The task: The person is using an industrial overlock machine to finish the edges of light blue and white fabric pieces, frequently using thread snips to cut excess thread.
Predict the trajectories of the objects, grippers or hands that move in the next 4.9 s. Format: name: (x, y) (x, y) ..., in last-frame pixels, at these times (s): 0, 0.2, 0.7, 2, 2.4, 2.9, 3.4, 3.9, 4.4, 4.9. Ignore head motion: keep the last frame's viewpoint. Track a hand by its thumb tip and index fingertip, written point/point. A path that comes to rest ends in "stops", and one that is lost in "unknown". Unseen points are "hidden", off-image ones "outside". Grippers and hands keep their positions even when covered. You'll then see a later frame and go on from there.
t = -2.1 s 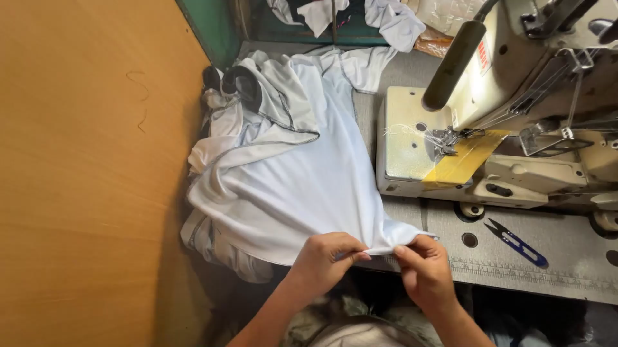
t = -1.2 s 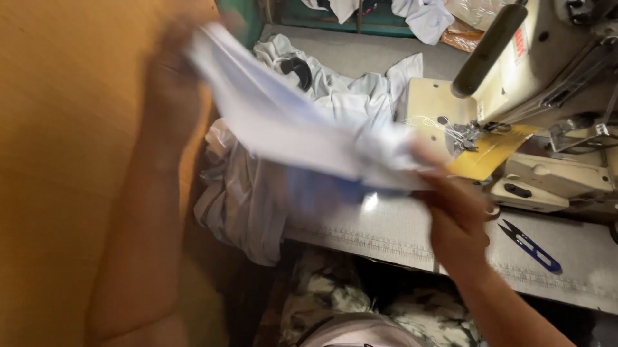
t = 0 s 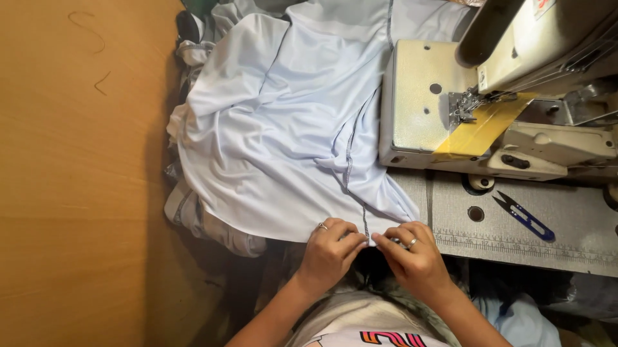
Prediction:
light blue and white jersey shirt: (295, 135) (292, 133) (293, 129) (344, 122) (357, 129) (366, 128) (372, 123) (395, 106) (416, 104) (422, 102)
left hand: (364, 239)/(362, 239) (364, 232)/(363, 229) (356, 227)/(350, 222) (420, 141)/(426, 145) (436, 87)/(434, 80) (442, 61)/(437, 71) (395, 223)/(382, 215) (457, 168)/(442, 161) (437, 84)/(395, 93) (521, 228)/(542, 214)
right hand: (382, 245)/(375, 235) (386, 236)/(385, 231) (379, 226)/(373, 219) (408, 266)/(401, 264) (439, 190)/(448, 177) (455, 171)/(462, 160) (455, 175)/(460, 151) (489, 141)/(457, 141) (467, 139)/(462, 129) (484, 163)/(467, 146)

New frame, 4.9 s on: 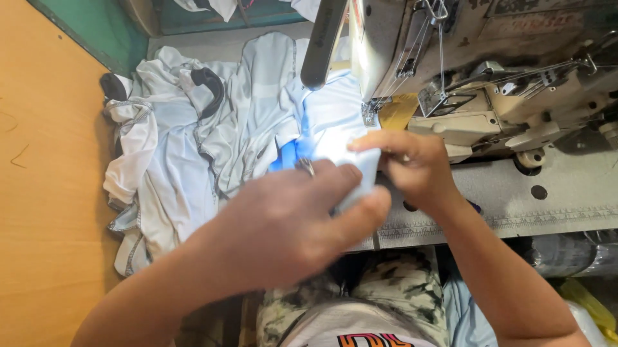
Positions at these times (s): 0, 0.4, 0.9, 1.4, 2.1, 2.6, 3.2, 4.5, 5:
light blue and white jersey shirt: (295, 120) (302, 139) (321, 159) (317, 151) (285, 127) (287, 117) (308, 155) (309, 144) (291, 121)
left hand: (367, 212)/(375, 198) (358, 162)/(360, 153) (344, 107)/(357, 97) (324, 56)/(325, 35) (285, 221)/(272, 188) (290, 195)/(313, 191) (373, 310)/(406, 311) (322, 62)/(326, 34) (279, 179)/(270, 174)
right hand: (380, 160)/(358, 148) (377, 250)/(359, 244) (386, 224)/(370, 216) (381, 169)/(369, 170) (382, 163)/(371, 165) (385, 155)/(361, 152) (385, 262)/(377, 242) (380, 186)/(371, 179) (370, 165)/(368, 162)

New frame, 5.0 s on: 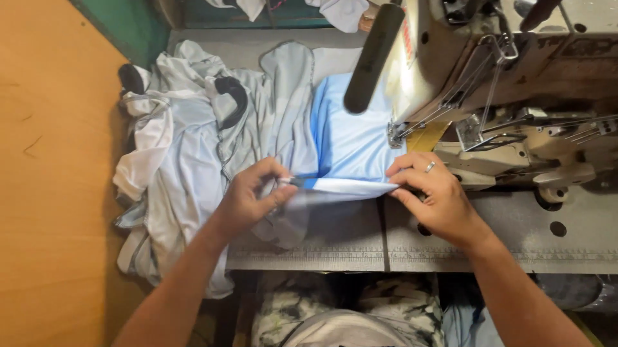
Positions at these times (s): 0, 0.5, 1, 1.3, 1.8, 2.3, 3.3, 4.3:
light blue and white jersey shirt: (314, 135) (304, 118) (314, 127) (328, 157) (337, 195) (329, 165) (313, 127) (310, 148)
left hand: (296, 194)/(287, 188) (339, 161)/(369, 170) (411, 189)/(445, 193) (393, 290)/(431, 294) (374, 150)/(376, 118) (352, 93)/(364, 57) (329, 183)/(355, 172) (375, 155)/(374, 120)
right hand: (392, 188)/(390, 185) (398, 164)/(393, 153) (417, 180)/(412, 169) (439, 245)/(420, 244) (401, 269)/(385, 262) (403, 204)/(389, 200) (390, 180)/(383, 172) (399, 242)/(388, 238)

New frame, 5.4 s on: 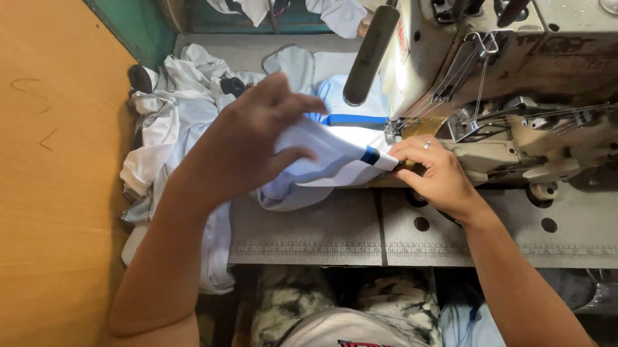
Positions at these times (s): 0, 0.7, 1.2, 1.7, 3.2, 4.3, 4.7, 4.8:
light blue and white jersey shirt: (323, 140) (329, 153) (311, 150) (322, 167) (327, 125) (325, 165) (313, 149) (308, 144)
left hand: (311, 155)/(320, 109) (402, 298)/(404, 307) (374, 152)/(375, 123) (368, 114)/(378, 100) (329, 150)/(363, 134) (365, 143)/(372, 135) (375, 139)/(377, 103) (374, 133)/(382, 115)
right hand: (396, 173)/(390, 164) (409, 258)/(394, 244) (395, 267)/(380, 260) (392, 219)/(382, 212) (390, 175)/(382, 163) (397, 278)/(379, 271) (398, 250)/(381, 242) (395, 241)/(383, 232)

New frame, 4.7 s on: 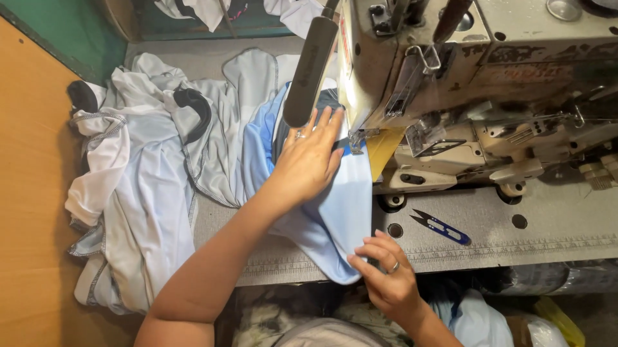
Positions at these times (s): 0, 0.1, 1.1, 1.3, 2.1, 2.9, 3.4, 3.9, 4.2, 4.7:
light blue and white jersey shirt: (275, 164) (269, 159) (276, 161) (265, 161) (287, 171) (292, 190) (287, 159) (290, 163) (292, 162) (285, 167)
blue thread snips: (442, 228) (442, 228) (442, 228) (442, 228) (442, 228) (442, 228) (442, 228) (443, 222) (397, 250) (377, 246)
left hand: (340, 149)/(340, 111) (339, 142)/(347, 122) (242, 234)/(251, 234) (214, 162)/(206, 156) (319, 236)/(347, 237) (329, 137)/(345, 111) (374, 243)/(347, 223) (343, 253)/(350, 224) (336, 235)/(330, 238) (367, 258)/(357, 258)
right hand: (369, 265)/(352, 258) (366, 255)/(353, 247) (364, 188)/(358, 191) (358, 191)/(351, 180) (370, 309)/(344, 302) (365, 244)/(354, 236) (404, 227)/(404, 210) (452, 230)/(448, 216) (375, 252)/(381, 232) (368, 245)/(370, 232)

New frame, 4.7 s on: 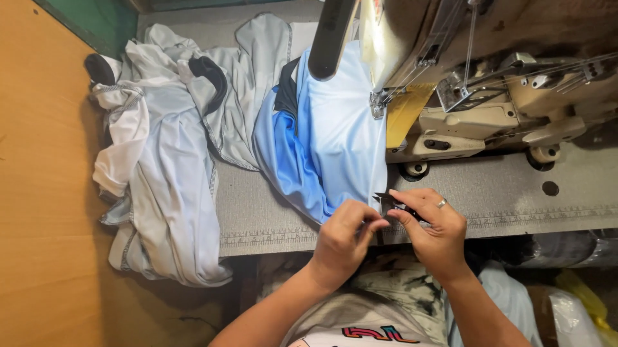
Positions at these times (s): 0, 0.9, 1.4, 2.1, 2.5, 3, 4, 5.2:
light blue and white jersey shirt: (304, 130) (307, 132) (299, 125) (307, 132) (305, 135) (313, 137) (309, 134) (297, 118)
blue thread snips: (401, 206) (407, 201) (444, 190) (464, 189) stops
left hand: (389, 220)/(379, 221) (394, 239)/(404, 240) (344, 220)/(341, 187) (352, 124)/(349, 122) (362, 130)/(353, 88) (353, 83)/(359, 75) (357, 89)/(363, 65) (355, 73)/(357, 61)
right hand: (390, 208)/(393, 195) (404, 205)/(405, 187) (430, 192)/(434, 176) (392, 254)/(375, 242) (403, 251)/(385, 244) (397, 199)/(383, 188) (399, 183)/(384, 178) unknown

